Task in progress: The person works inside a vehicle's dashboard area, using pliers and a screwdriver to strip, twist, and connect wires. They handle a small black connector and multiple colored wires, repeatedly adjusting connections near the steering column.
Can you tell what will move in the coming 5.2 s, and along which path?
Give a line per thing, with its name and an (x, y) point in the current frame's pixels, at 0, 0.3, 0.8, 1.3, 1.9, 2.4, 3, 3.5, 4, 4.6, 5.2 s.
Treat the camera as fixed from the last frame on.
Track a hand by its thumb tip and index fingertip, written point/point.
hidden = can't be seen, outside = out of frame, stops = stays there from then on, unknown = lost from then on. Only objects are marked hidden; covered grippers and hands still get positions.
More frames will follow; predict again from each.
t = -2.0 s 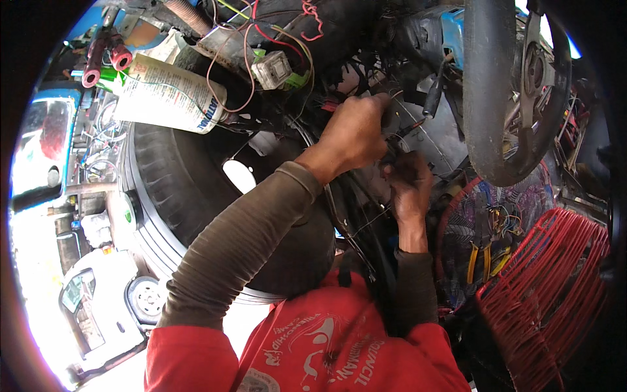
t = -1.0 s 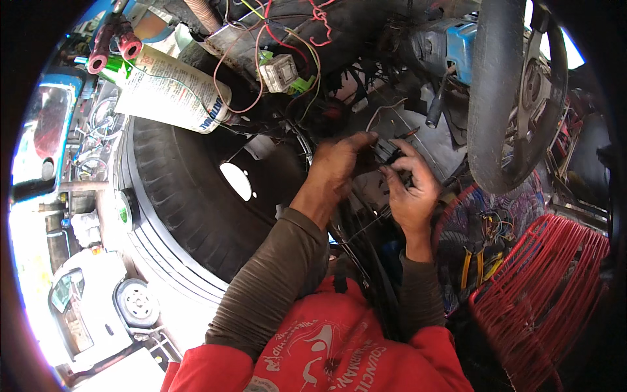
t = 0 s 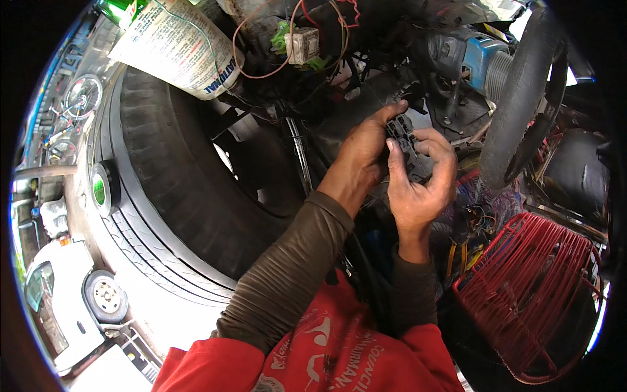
small black connector: (403, 135) (406, 137) (409, 145) (411, 137) (407, 139) (410, 142) (369, 179) hidden hidden hidden hidden
left hand: (400, 104)/(406, 111) (407, 108)/(412, 115) (397, 108)/(407, 118) (394, 114)/(404, 120) (391, 119)/(404, 123) (397, 116)/(411, 121) (340, 134)/(329, 132) (354, 140)/(338, 131) (326, 317)/(328, 274) (209, 329)/(241, 292) (291, 294)/(290, 252)
right hand: (392, 144)/(417, 142) (392, 148)/(421, 149) (394, 148)/(423, 124) (396, 139)/(419, 119) (394, 140)/(414, 121) (397, 143)/(417, 123) (360, 186)/(365, 177) (358, 158)/(361, 150) (355, 156)/(357, 145) (362, 161)/(360, 153) (381, 174)/(385, 165)

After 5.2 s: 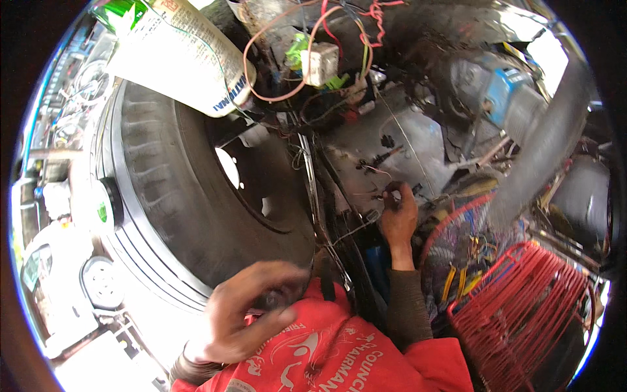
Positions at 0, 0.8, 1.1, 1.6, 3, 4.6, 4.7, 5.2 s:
yellow-handled crimping pliers: (455, 274) (455, 274) (455, 264) (456, 269) (329, 235) hidden hidden (410, 284)
short pink wire: hidden (379, 179) (379, 179) (379, 179) (379, 179) hidden (366, 216) (355, 267)
short blue wire with tape tag: (377, 196) (284, 261) (297, 227) (328, 221) (338, 234) (315, 217) (299, 213) (316, 202)
left hand: (290, 320)/(292, 278) (212, 199)/(240, 174) (325, 255)/(353, 245) (339, 238)/(342, 228) (315, 249)/(354, 227) (323, 225)/(317, 222) (314, 215)/(315, 217) (325, 195)/(343, 204)
right hand: (388, 194)/(393, 186) (338, 283)/(334, 273) (448, 265)/(463, 263) (443, 277)/(445, 278) (358, 275)/(373, 266) (371, 204)/(375, 197) (372, 217)/(375, 207) (358, 287)/(360, 275)

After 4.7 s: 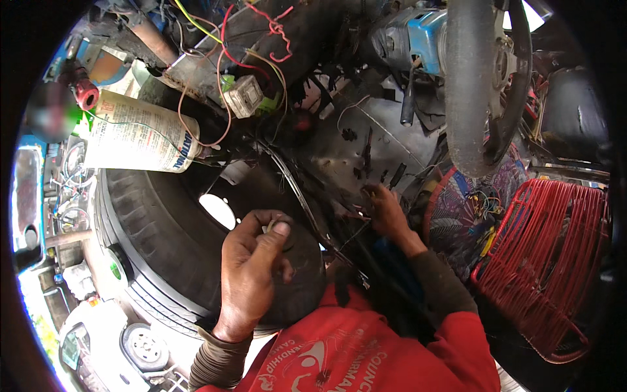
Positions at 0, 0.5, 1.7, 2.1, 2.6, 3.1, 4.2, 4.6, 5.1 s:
yellow-handled crimping pliers: hidden (343, 361) outside outside outside outside hidden outside (194, 385)
short pink wire: (359, 209) (337, 260) (300, 158) (310, 173) (300, 185) (330, 201) (336, 175) (322, 194) (328, 207)
short blue wire with tape tag: (269, 226) (287, 212) hidden hidden hidden (284, 237) (266, 233) (263, 227) (277, 227)
left hand: (281, 224)/(288, 225) (289, 203)/(314, 205) (298, 248)/(302, 227) (295, 245)/(295, 230) (296, 246)/(298, 231) (320, 246)/(315, 230) (284, 235)/(279, 234) (300, 229)/(281, 243) (303, 232)/(283, 247)
right hand: (365, 208)/(366, 198) (352, 278)/(351, 267) (336, 262)/(338, 229) (340, 259)/(345, 234) (334, 260)/(347, 235) (327, 278)/(328, 256) (309, 260)/(308, 245) (308, 255)/(306, 241) (307, 245)/(308, 235)

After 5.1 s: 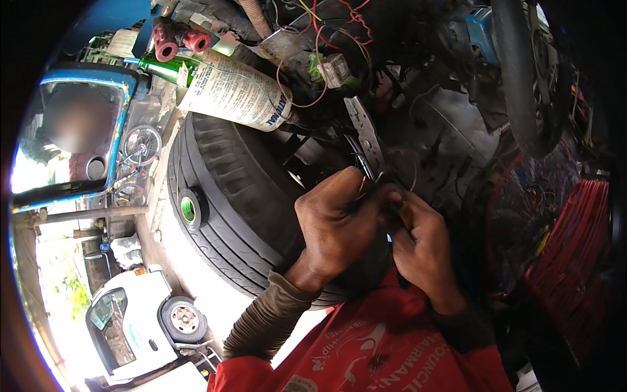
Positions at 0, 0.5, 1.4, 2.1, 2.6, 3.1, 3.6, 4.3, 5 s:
yellow-handled crimping pliers: (372, 157) (388, 155) (377, 169) (452, 109) (453, 127) (460, 163) (447, 127) (521, 235) (524, 241)
short pink wire: (411, 169) (390, 227) (386, 197) (419, 229) (416, 220) (429, 251) (416, 203) (445, 231) (465, 245)
short blue wire with tape tag: (362, 186) (364, 184) (359, 195) (374, 184) (404, 198) (414, 220) (413, 202) (407, 211) (431, 208)
left hand: (385, 194)/(367, 205) (383, 186)/(392, 185) (406, 203)/(397, 190) (393, 193)/(397, 194) (406, 212)/(417, 221) (412, 226)/(423, 239) (400, 223)/(406, 201) (399, 215)/(400, 209) (423, 216)/(423, 212)
right hand: (387, 211)/(387, 202) (422, 214)/(421, 181) (397, 235)/(405, 213) (417, 195)/(415, 175) (410, 203)/(413, 194) (416, 221)/(417, 205) (418, 204)/(421, 192) (500, 241)/(512, 231) (536, 206)/(538, 202)

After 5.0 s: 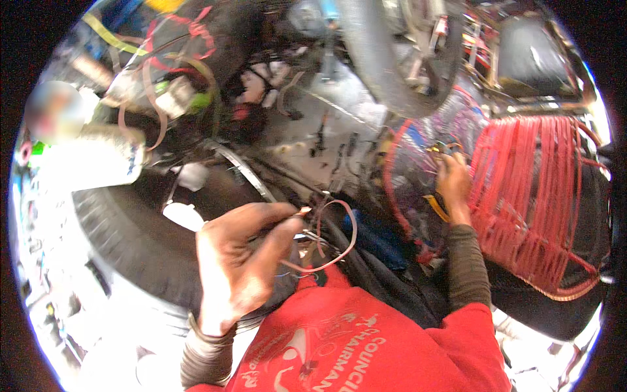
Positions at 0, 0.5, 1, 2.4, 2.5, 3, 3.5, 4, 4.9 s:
yellow-handled crimping pliers: (434, 199) (434, 199) (434, 199) (434, 199) (434, 199) (446, 189) (323, 205) (322, 215) (319, 214)
short pink wire: (351, 240) (303, 240) (283, 259) (287, 265) (306, 240) (291, 243) (277, 251) (279, 276) (266, 259)
short blue wire with tape tag: (298, 215) (277, 224) (264, 232) (275, 238) (273, 236) (252, 231) (227, 224) (234, 228) (235, 219)
small brass terminal: hidden (300, 208) (276, 221) (280, 231) (279, 230) (243, 216) (230, 213) (238, 218) (240, 211)
left hand: (291, 227)/(292, 220) (273, 237)/(267, 222) (264, 247)/(256, 230) (265, 248)/(268, 238) (263, 245)/(266, 236) (233, 232)/(240, 224) (223, 234)/(230, 221) (225, 235)/(236, 227) (233, 232)/(233, 219)
right hand: (442, 161)/(444, 156) (327, 209)/(317, 194) (285, 220)/(276, 202) (297, 238)/(307, 217) (342, 223)/(352, 202) (435, 206)/(441, 188) (348, 231)/(360, 207) (346, 227)/(357, 210) (355, 240)/(356, 221)

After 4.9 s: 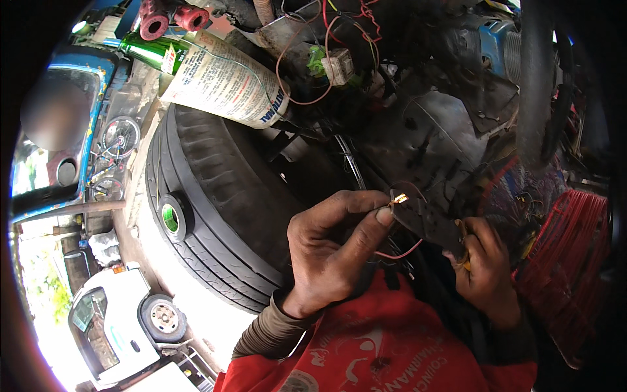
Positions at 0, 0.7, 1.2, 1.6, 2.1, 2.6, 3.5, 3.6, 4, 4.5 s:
yellow-handled crimping pliers: (433, 225) (424, 227) (416, 217) (415, 221) (413, 217) (430, 200) (432, 224) (432, 223) (431, 222) (427, 225)
short pink wire: (409, 251) (397, 238) (405, 246) (400, 247) (403, 244) (412, 219) (417, 267) (413, 254) (411, 241) (398, 230)
left hand: (385, 217)/(388, 204) (382, 209)/(384, 196) (384, 217)/(386, 206) (389, 216)/(394, 202) (386, 209)/(390, 201) (385, 209)/(379, 192) (390, 214)/(394, 208) (390, 214)/(394, 205) (390, 211)/(391, 197) (381, 208)/(382, 191)
right hand: (453, 258)/(461, 241) (438, 264)/(449, 245) (455, 250)/(450, 222) (423, 256)/(439, 237) (423, 250)/(435, 225) (437, 238)/(445, 214) (446, 242)/(457, 226) (445, 242)/(458, 226) (443, 250)/(454, 232) (432, 265)/(447, 242)

